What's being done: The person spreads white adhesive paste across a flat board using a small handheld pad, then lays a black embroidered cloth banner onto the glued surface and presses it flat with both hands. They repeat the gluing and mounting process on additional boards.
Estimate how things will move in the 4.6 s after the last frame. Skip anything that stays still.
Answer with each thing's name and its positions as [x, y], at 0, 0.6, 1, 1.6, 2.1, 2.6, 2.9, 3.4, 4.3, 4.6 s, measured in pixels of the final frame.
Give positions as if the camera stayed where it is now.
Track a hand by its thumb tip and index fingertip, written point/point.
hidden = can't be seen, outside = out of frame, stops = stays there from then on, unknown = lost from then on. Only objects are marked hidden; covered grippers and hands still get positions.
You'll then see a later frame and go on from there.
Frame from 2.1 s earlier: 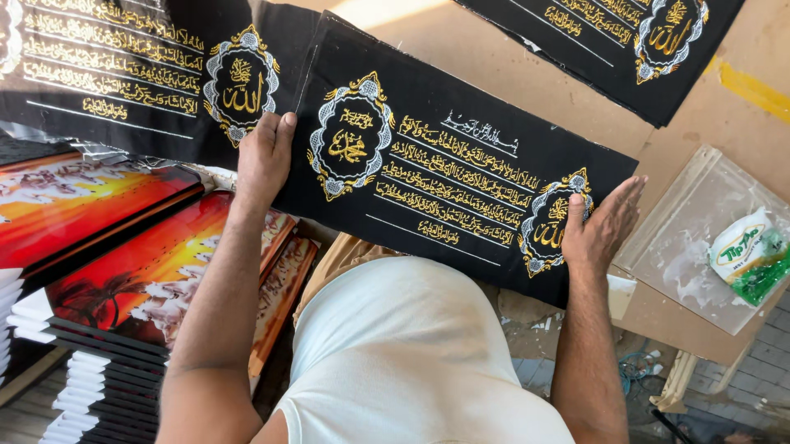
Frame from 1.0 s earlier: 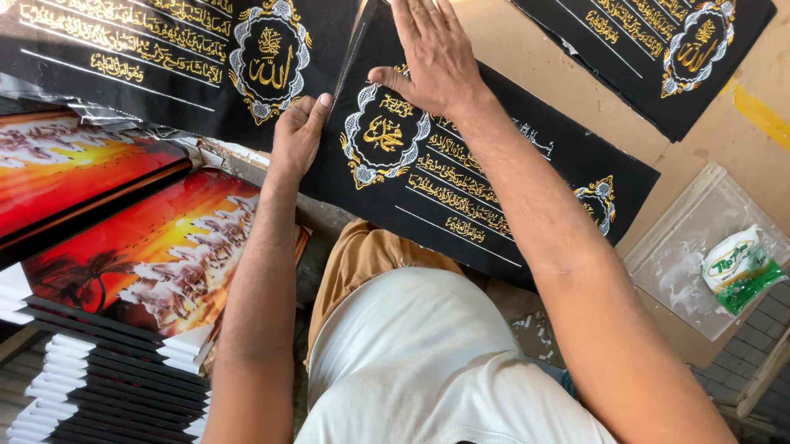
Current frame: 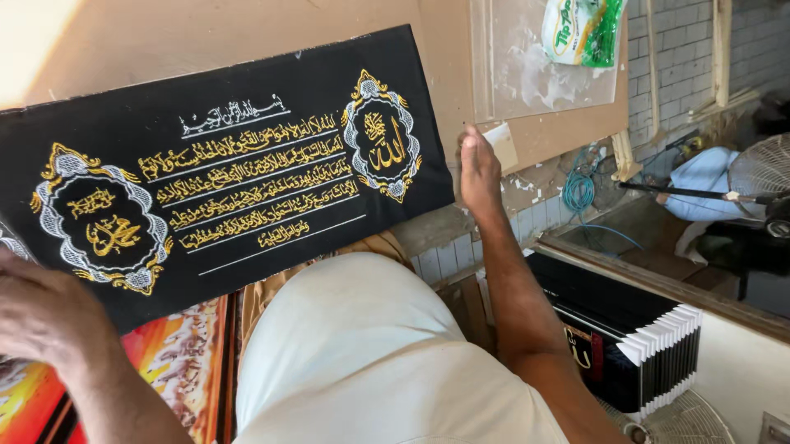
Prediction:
right hand: [464, 137]/[469, 124] [439, 139]/[440, 157] [433, 139]/[430, 158] [442, 63]/[409, 69] [419, 45]/[393, 60] [410, 85]/[410, 55] [359, 97]/[374, 16] [356, 79]/[374, 8] [419, 192]/[436, 130] [371, 189]/[398, 126]

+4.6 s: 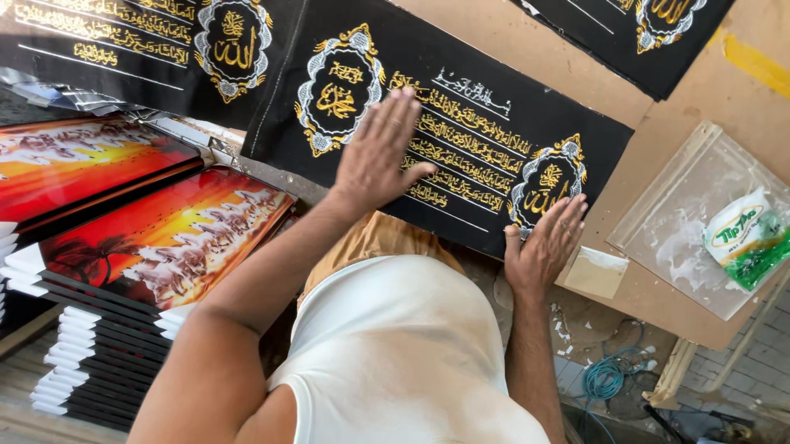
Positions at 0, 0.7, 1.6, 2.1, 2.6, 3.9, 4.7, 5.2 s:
black embroidered banner on board: [442, 138] [442, 138] [442, 138] [442, 138] [442, 138] [424, 164] outside outside
small tan spreader pad: [595, 274] [595, 274] [595, 274] [595, 274] [595, 274] [595, 274] [606, 325] [554, 382]
left hand: [433, 168]/[412, 106] [333, 174]/[301, 119] [326, 199]/[283, 134] [322, 193]/[285, 131] [322, 193]/[283, 131] [379, 237]/[379, 234] [592, 10]/[585, 5] [573, 7]/[550, 16]
right hand: [510, 225]/[568, 198] [300, 53]/outside [263, 113]/[263, 53] [549, 123]/[625, 110] [353, 184]/[411, 124] [612, 291]/[596, 295] [604, 342]/[600, 337] [554, 395]/[545, 389]

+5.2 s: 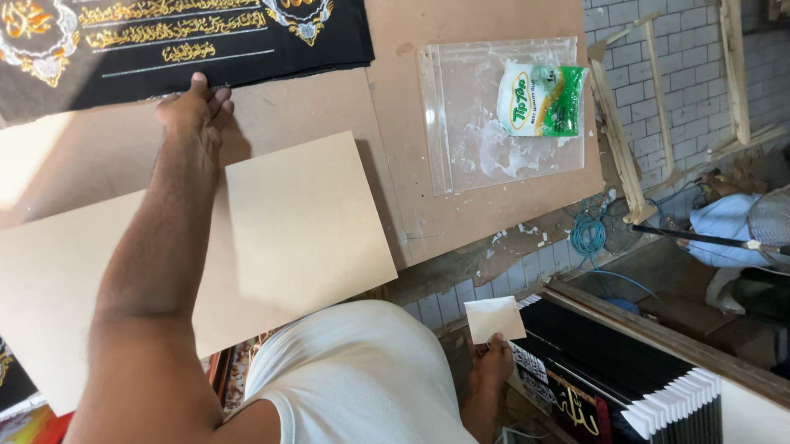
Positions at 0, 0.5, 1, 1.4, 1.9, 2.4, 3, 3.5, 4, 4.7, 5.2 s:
black embroidered banner on board: [179, 37] [268, 41] stops
small tan spreader pad: [494, 319] [523, 288] [540, 137] [534, 130] [528, 121] [522, 113] [539, 140] [498, 169] [427, 254] [213, 355] [103, 376]
left hand: [199, 62]/[199, 76] [207, 66]/[215, 81] [442, 66]/[434, 65] [601, 75]/[552, 77] [589, 83]/[523, 81] [582, 85]/[519, 91] [589, 90]/[529, 86] [494, 114]/[476, 88] [62, 247]/[18, 220] [65, 259]/[16, 221] [66, 254]/[24, 224]
right hand: [501, 329]/[492, 329] [512, 303]/[521, 298] [549, 165]/[555, 146] [546, 90]/[546, 81] [535, 98]/[537, 93] [539, 122]/[537, 114] [553, 157]/[550, 136] [517, 185]/[509, 167] [436, 271]/[432, 248] [258, 353]/[220, 349] [145, 387]/[121, 378]

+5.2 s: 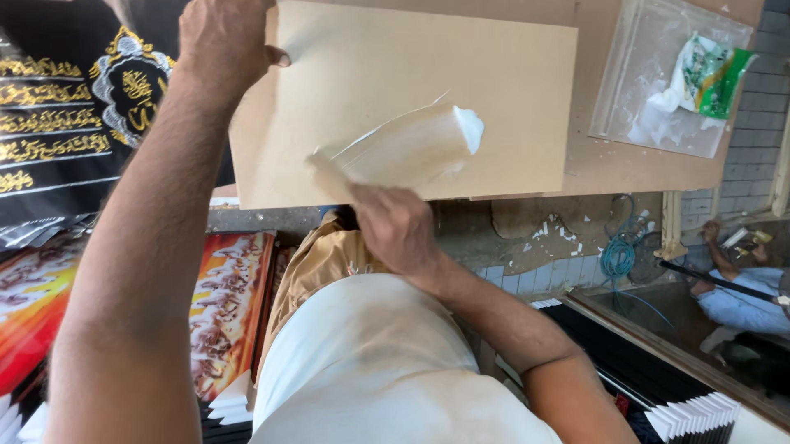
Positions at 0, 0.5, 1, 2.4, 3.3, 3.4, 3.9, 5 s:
small tan spreader pad: [333, 178] [260, 170] [303, 205] [540, 216] [514, 181] [556, 155] [509, 254] [553, 174]
tan rectangular board: [405, 105] [405, 105] [405, 105] [455, 107] [457, 108] [458, 105] [473, 112] [391, 105]
right hand: [362, 204]/[354, 183] [288, 206]/[277, 192] [338, 243]/[324, 223] [537, 245]/[542, 230] [509, 212]/[509, 202] [537, 192]/[544, 177] [516, 276]/[508, 265] [582, 187]/[570, 170]

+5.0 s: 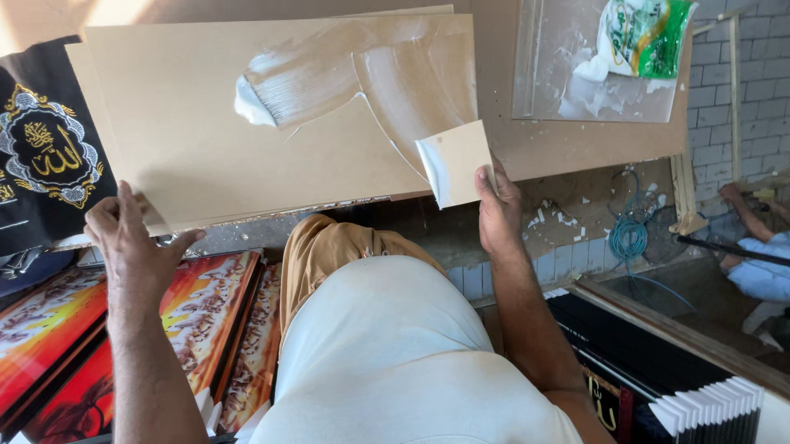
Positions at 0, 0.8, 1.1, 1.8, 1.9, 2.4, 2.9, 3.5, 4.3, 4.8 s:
small tan spreader pad: [456, 164] [444, 158] [395, 178] [322, 141] [368, 100] [209, 181] [196, 138] [109, 264] [177, 241] [407, 215]
tan rectangular board: [286, 117] [275, 117] [279, 117] [268, 120] [268, 120] [268, 120] [268, 120] [268, 120] [269, 120] [258, 140]
left hand: [201, 243]/[128, 186] [181, 235]/[137, 209] [186, 236]/[142, 217] [176, 242]/[115, 202] [174, 242]/[110, 201] [174, 240]/[104, 198] [91, 136]/[85, 137] [99, 132]/[91, 139] [98, 138]/[90, 142] [109, 132]/[101, 132]
right hand: [484, 174]/[476, 158] [463, 169]/[459, 152] [409, 206]/[397, 188] [341, 184]/[337, 173] [365, 138]/[361, 128] [239, 205]/[226, 193] [232, 168]/[212, 151] [152, 248]/[130, 242] [220, 252]/[205, 243] [415, 244]/[416, 237]

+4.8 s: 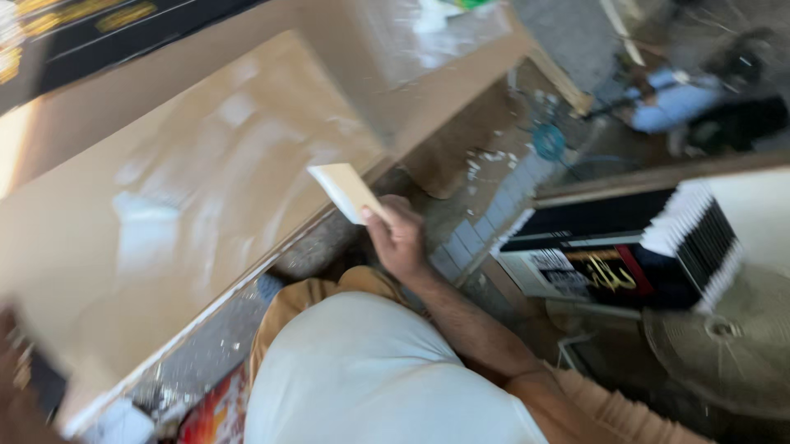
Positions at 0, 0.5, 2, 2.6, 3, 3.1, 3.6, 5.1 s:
small tan spreader pad: [347, 192] [463, 155] [308, 206] [338, 224] [450, 175] [451, 158] [397, 119] [335, 194]
tan rectangular board: [185, 222] hidden [253, 143] [254, 143] [299, 149] [299, 149] [242, 171] [245, 171]
right hand: [368, 211]/[366, 207] [478, 175]/[473, 175] [335, 224]/[331, 220] [363, 237]/[355, 233] [465, 181]/[456, 173] [466, 165]/[457, 157] [416, 128]/[411, 119] [364, 182]/[353, 181]

